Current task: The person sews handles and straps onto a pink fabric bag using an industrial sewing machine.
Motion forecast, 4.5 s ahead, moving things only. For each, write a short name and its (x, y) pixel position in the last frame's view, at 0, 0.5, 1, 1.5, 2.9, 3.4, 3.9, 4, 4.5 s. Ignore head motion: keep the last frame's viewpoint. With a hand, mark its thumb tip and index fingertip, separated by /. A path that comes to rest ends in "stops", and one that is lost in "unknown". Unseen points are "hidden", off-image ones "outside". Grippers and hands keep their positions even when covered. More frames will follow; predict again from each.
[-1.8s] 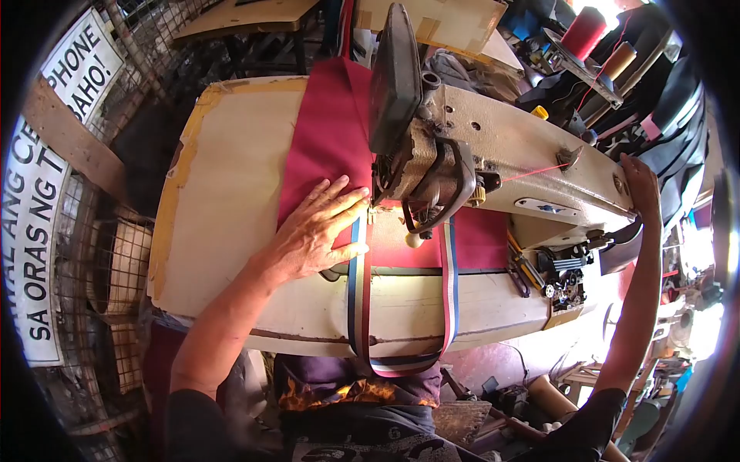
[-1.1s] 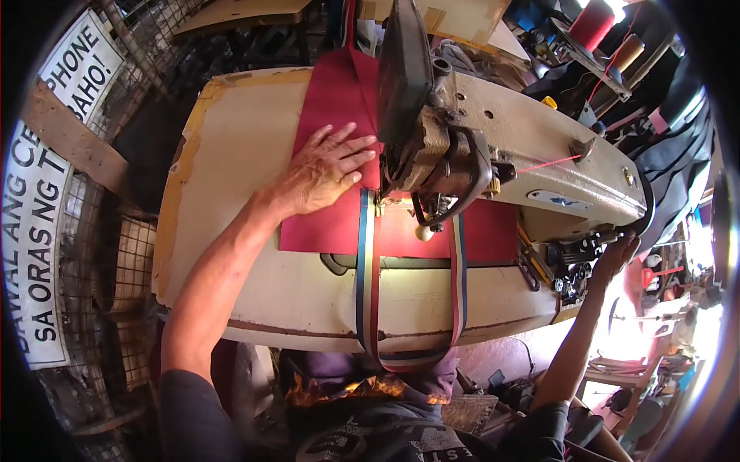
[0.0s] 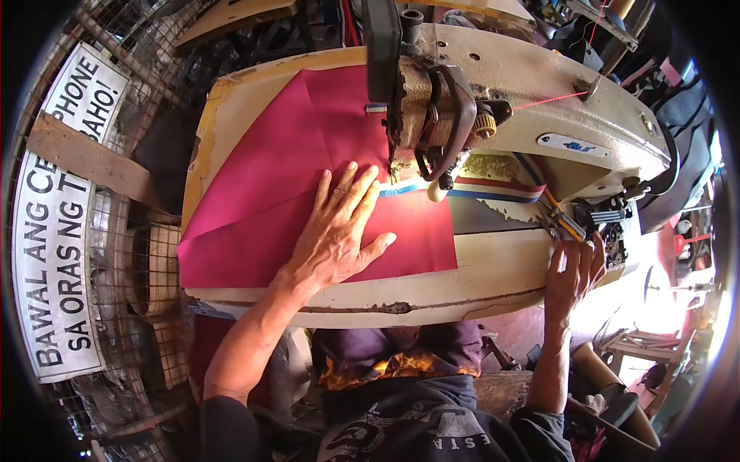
pink bag panel with striped handle: (312, 185) (312, 176) (312, 167) (310, 164) (308, 168) (303, 166) stops
left hand: (391, 234)/(378, 181) (388, 229)/(383, 183) (384, 225)/(385, 174) (383, 222)/(384, 172) (384, 225)/(382, 172) (383, 215)/(378, 163) (382, 219)/(383, 169) (381, 217)/(381, 165) (375, 188)/(387, 154)
right hand: (562, 245)/(567, 244) (576, 235)/(598, 218) (577, 234)/(599, 215) (579, 235)/(599, 216) (588, 231)/(615, 213) (660, 124)/(660, 116) (655, 168)/(659, 161) (656, 194)/(661, 186) (671, 180)/(662, 172)

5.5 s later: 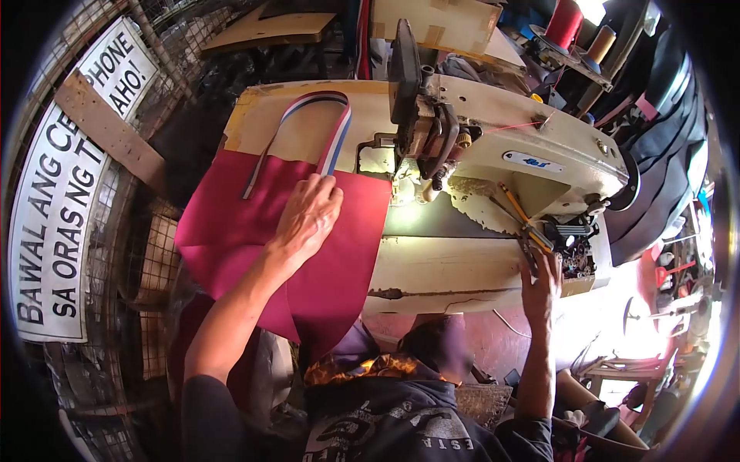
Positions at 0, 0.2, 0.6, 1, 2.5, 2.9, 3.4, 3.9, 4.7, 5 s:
pink bag panel with striped handle: (289, 237) (287, 239) (300, 249) (293, 244) (264, 243) (260, 239) (199, 228) (195, 221) (297, 238) (302, 235)
dark thread snips: (527, 252) (531, 246) (382, 232) (353, 209) (388, 246) (326, 204) (277, 221) (257, 196) (423, 243) (423, 243)
left hand: (334, 205)/(330, 194) (336, 202)/(334, 202) (341, 200)/(334, 199) (343, 195)/(338, 194) (283, 228)/(276, 220) (277, 229)/(280, 224) (178, 248)/(171, 215) (173, 254)/(166, 217) (226, 181)/(210, 173) (229, 182)/(213, 172)
right hand: (534, 262)/(542, 244) (529, 262)/(530, 242) (388, 249)/(388, 226) (357, 224)/(355, 213) (385, 256)/(391, 236) (326, 214)/(331, 205) (272, 229)/(284, 211) (249, 203)/(261, 188) (368, 338)/(360, 328) (290, 352)/(298, 324)

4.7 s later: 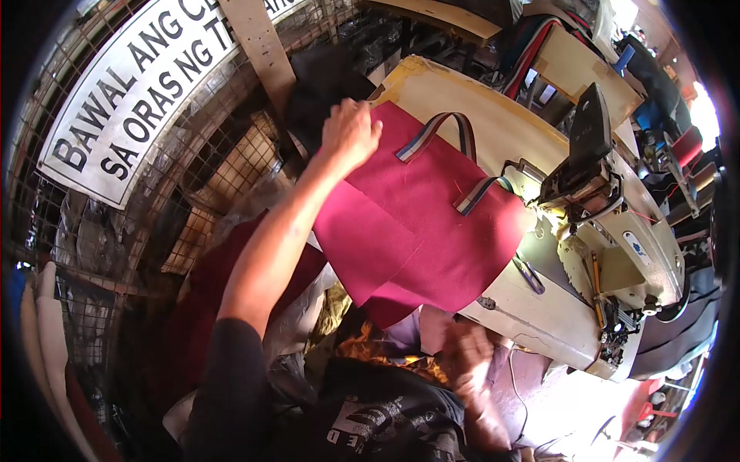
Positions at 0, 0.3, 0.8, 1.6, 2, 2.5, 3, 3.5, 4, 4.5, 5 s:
pink bag panel with striped handle: (414, 214) (414, 212) (358, 228) (182, 352) stops
plain pink fabric panel: (283, 254) (283, 254) (283, 254) (283, 254) (283, 254) (259, 270) (238, 267) (242, 164) (398, 257) (437, 249) (436, 248)
dark thread snips: (527, 274) (527, 274) (527, 274) (527, 274) (527, 274) (527, 274) (574, 306) stops
left hand: (382, 129)/(366, 113) (377, 131)/(363, 113) (303, 162)/(296, 168) (180, 426)/(177, 429) (194, 289)/(190, 292) (310, 273)/(303, 261) (266, 255)/(265, 255) (280, 278)/(281, 271) (436, 250)/(461, 222) (502, 268)/(515, 236) (525, 251)/(523, 218)
right hand: (450, 334)/(450, 322) (369, 318)/(384, 294) (333, 336)/(332, 328) (298, 323)/(284, 308) (385, 323)/(378, 312) (548, 287)/(558, 272) (573, 304)/(579, 294) (531, 324)/(534, 302) (460, 354)/(468, 329) (525, 308)/(545, 290) (527, 298)/(546, 279)

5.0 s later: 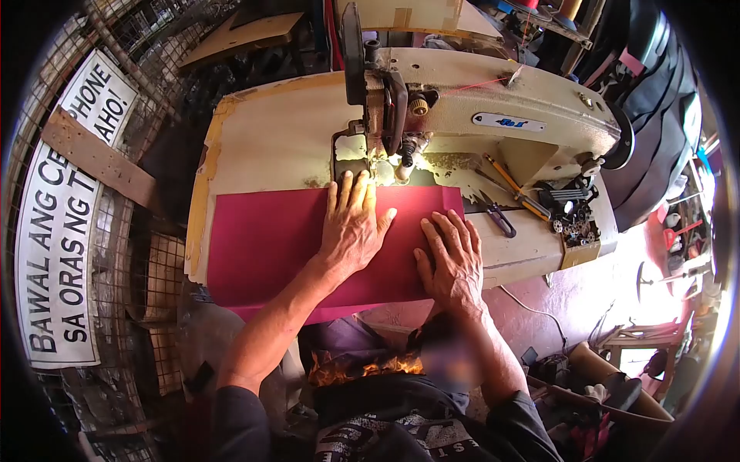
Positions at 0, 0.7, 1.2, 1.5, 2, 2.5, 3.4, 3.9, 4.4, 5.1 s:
plain pink fabric panel: (330, 251) (332, 251) (326, 248) (312, 237) stops
red, white and blue strap: outside outside outside outside outside outside outside outside (264, 364) (319, 351)
left hand: (389, 208)/(370, 178) (378, 215)/(363, 184) (363, 195)/(339, 161) (326, 154)/(308, 128) (252, 204)/(235, 181) (245, 208)/(228, 185) (191, 337)/(190, 331) outside (274, 380)/(263, 369) (307, 380)/(312, 372)
right hand: (418, 252)/(427, 221) (417, 253)/(426, 221) (422, 252)/(426, 220) (414, 248)/(413, 215) (409, 235)/(408, 204) (413, 224)/(407, 195) (435, 213)/(437, 189) (434, 218)/(435, 194) (411, 285)/(401, 270) (428, 260)/(419, 254)

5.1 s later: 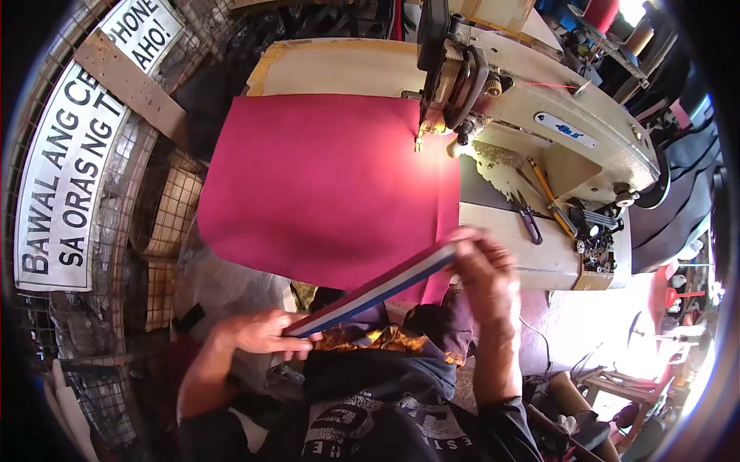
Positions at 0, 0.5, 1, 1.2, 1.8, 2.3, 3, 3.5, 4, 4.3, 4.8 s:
red, white and blue strap: (330, 314) (344, 88) (384, 120) (381, 121) (383, 132) (385, 135) (384, 125) (391, 117) (386, 102) (381, 98) (377, 93)
left hand: (306, 343)/(312, 336) (269, 21)/(276, 0) (397, 238)/(413, 219) (397, 239)/(412, 221) (392, 242)/(405, 221) (398, 248)/(412, 223) (392, 234)/(416, 213) (388, 229)/(414, 195) (434, 171)/(438, 158) (426, 168)/(425, 163) (424, 171)/(425, 163)
right hand: (463, 244)/(455, 236) (448, 251)/(440, 233) (436, 250)/(432, 227) (435, 239)/(436, 212) (426, 223)/(425, 184) (428, 210)/(416, 170) (434, 256)/(425, 220) (432, 246)/(425, 219) (456, 169)/(458, 165) (444, 167)/(451, 165) (451, 164)/(453, 160)

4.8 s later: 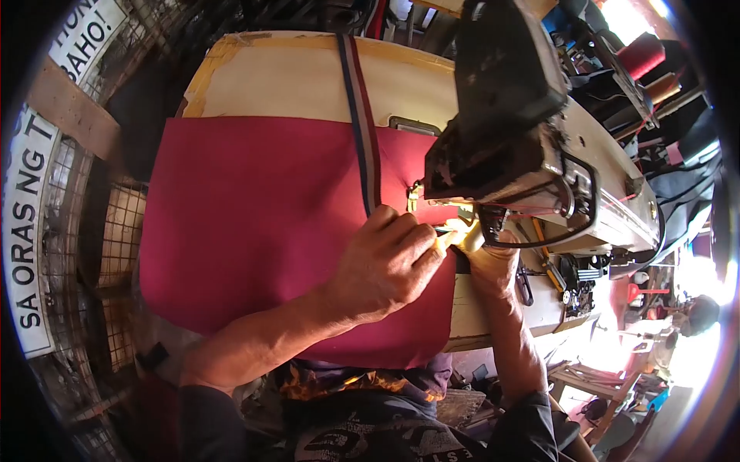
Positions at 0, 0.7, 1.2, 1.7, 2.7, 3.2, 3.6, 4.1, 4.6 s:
plain pink fabric panel: (295, 237) (300, 237) (304, 245) (302, 256) (302, 256) (302, 256) (302, 256) (303, 243) (303, 237)
red, white and blue strap: (364, 133) (365, 136) (376, 149) (410, 163) (407, 347) (411, 410) (413, 370) (399, 371) (396, 359)
left hand: (427, 259)/(431, 251) (429, 243)/(431, 235) (429, 232)/(427, 223) (438, 265)/(434, 257) (375, 422)/(388, 416) (414, 460)/(426, 453) (393, 229)/(401, 204) (376, 243)/(388, 211) (375, 249)/(387, 236)
right hand: (451, 232)/(453, 224) (444, 245)/(440, 237) (439, 245)/(434, 236) (452, 273)/(439, 265) (383, 416)/(389, 400) (427, 453)/(425, 439) (436, 264)/(440, 266) (424, 256)/(429, 264) (409, 238)/(411, 239)

